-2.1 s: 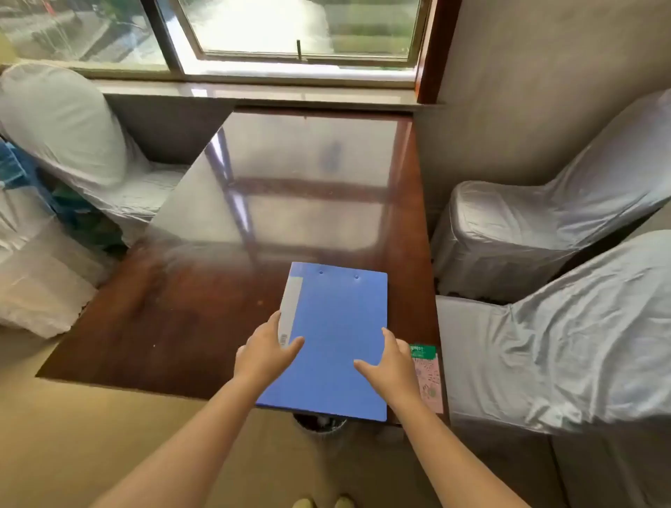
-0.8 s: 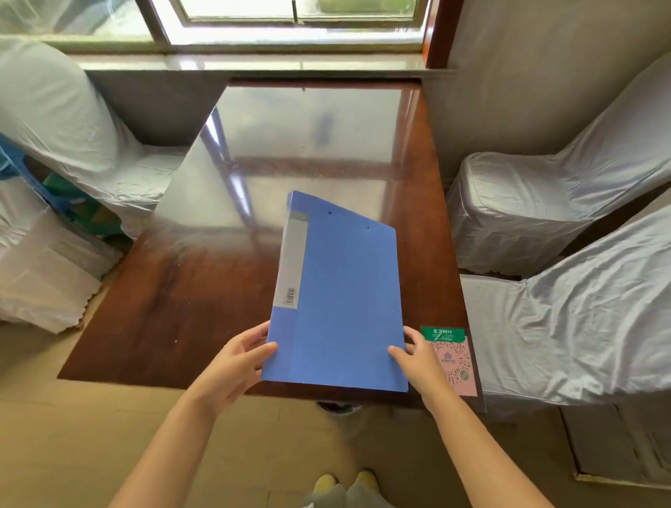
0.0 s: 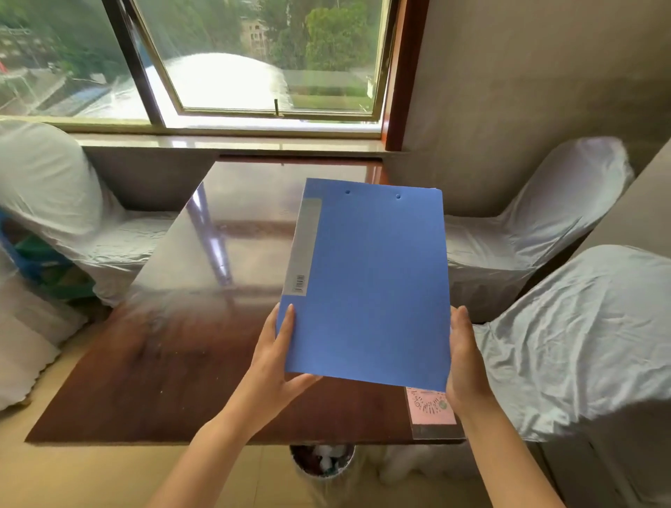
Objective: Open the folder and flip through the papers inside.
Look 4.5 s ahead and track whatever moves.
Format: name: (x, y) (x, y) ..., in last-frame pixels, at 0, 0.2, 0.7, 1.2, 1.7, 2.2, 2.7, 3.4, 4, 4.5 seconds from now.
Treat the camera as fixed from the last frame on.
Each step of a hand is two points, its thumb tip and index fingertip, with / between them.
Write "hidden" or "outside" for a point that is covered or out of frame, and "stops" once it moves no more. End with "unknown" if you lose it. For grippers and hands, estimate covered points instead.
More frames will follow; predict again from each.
blue folder: (367, 281) (375, 278) (355, 275) (279, 252) (281, 246) (281, 258) (274, 259) (295, 249) (300, 247) (301, 245)
orange-banded menu sheet: hidden (372, 365) (351, 344) (367, 262) (379, 255) (367, 258) (322, 248) (246, 238) (258, 234) (263, 234)
orange-banded menu sheet: hidden hidden hidden hidden hidden (433, 265) (407, 261) (399, 253) (405, 244) (404, 238)
left hand: (323, 370)/(295, 299) (309, 348)/(285, 293) (272, 321)/(263, 287) (258, 337)/(258, 308) (270, 342)/(275, 313) (278, 359)/(272, 327) (283, 367)/(285, 341) (281, 354)/(279, 327) (291, 346)/(289, 320) (299, 340)/(295, 311)
right hand: (455, 307)/(423, 295) (464, 313)/(424, 310) (413, 313)/(417, 287) (431, 319)/(429, 283) (444, 322)/(450, 284) (423, 310)/(455, 270) (328, 293)/(348, 248) (449, 333)/(474, 262) (464, 316)/(465, 311) (515, 266)/(523, 233)

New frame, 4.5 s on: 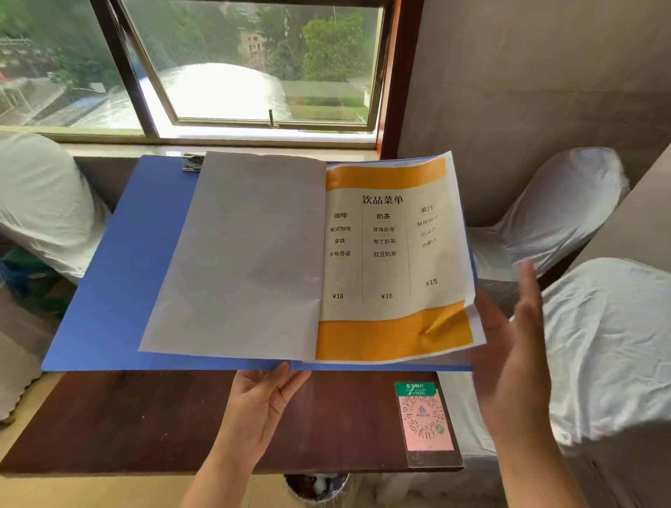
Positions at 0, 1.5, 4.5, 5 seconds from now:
blue folder: (288, 264) (303, 251) (283, 269) (350, 268)
orange-banded menu sheet: (394, 260) (253, 247) hidden hidden
picture menu sheet with blank back: hidden (402, 249) (237, 249) hidden
left hand: (284, 367)/(280, 336) (289, 354)/(288, 327) (234, 309)/(260, 300) (261, 320)/(276, 312)
right hand: (511, 293)/(518, 256) (477, 333)/(469, 301) (426, 333)/(430, 293) (427, 321)/(427, 284)

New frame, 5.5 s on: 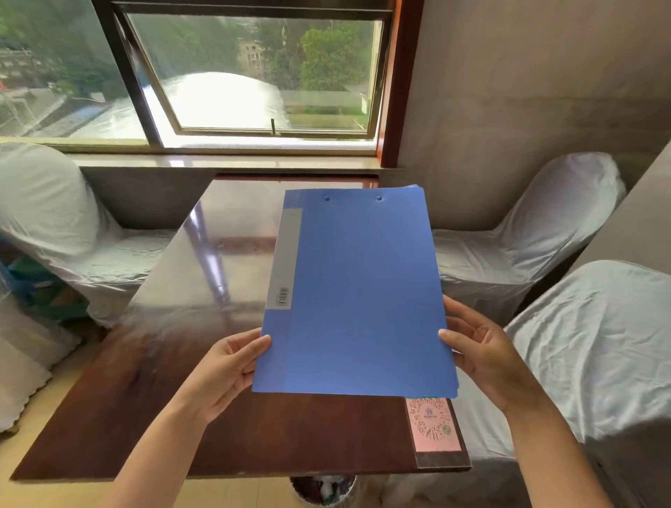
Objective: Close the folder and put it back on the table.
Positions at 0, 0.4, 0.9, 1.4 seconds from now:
blue folder: (356, 291) (344, 342) (343, 370) (343, 372)
left hand: (275, 335)/(288, 325) (279, 386)/(289, 371) (289, 416)/(294, 399) (317, 454)/(310, 403)
right hand: (436, 331)/(429, 296) (403, 368)/(398, 345) (399, 401)/(397, 383) (380, 453)/(380, 406)

